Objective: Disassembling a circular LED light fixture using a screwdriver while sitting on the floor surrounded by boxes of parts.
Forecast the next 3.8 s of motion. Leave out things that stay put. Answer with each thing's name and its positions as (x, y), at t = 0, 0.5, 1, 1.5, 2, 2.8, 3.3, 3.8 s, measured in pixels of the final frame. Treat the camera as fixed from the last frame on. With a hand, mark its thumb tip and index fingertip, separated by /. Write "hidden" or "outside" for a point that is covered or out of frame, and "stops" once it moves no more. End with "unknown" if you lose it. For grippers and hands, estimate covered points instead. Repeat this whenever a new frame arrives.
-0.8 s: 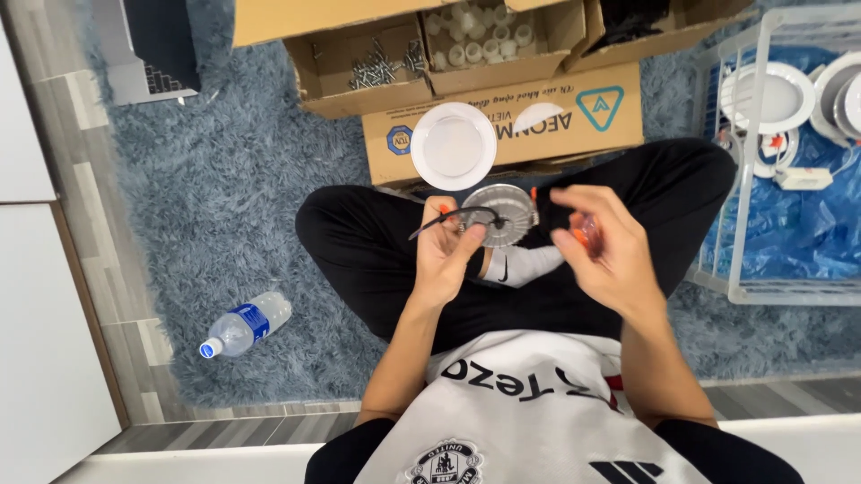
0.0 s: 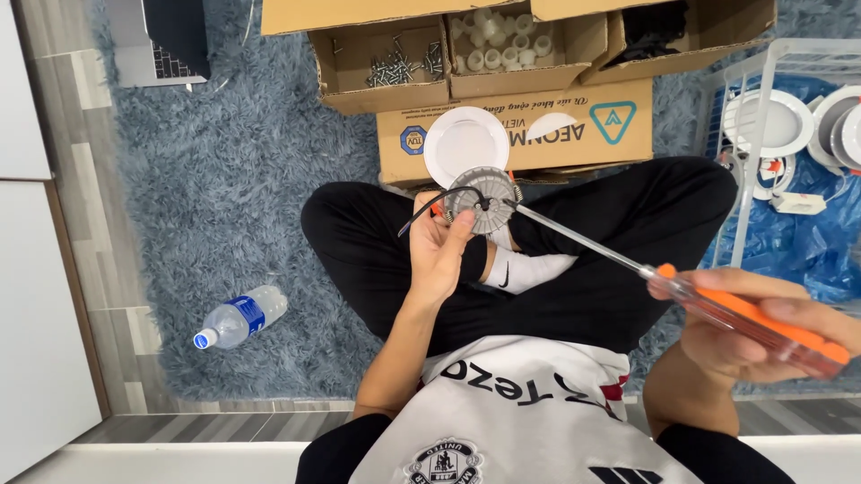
orange-handled screwdriver: (679, 288) (662, 294) (635, 289) (625, 291) (636, 295) (621, 289) (628, 296) (714, 303)
left hand: (469, 213)/(453, 208) (477, 221)/(451, 225) (471, 222)/(443, 226) (474, 224)/(444, 227) (464, 217)/(437, 223) (469, 216)/(443, 219) stops
right hand: (763, 336)/(794, 343) (733, 331)/(770, 316) (668, 332)/(726, 340) (653, 335)/(724, 343) (685, 341)/(702, 308) (649, 321)/(714, 345) (637, 332)/(731, 321) (787, 313)/(769, 266)

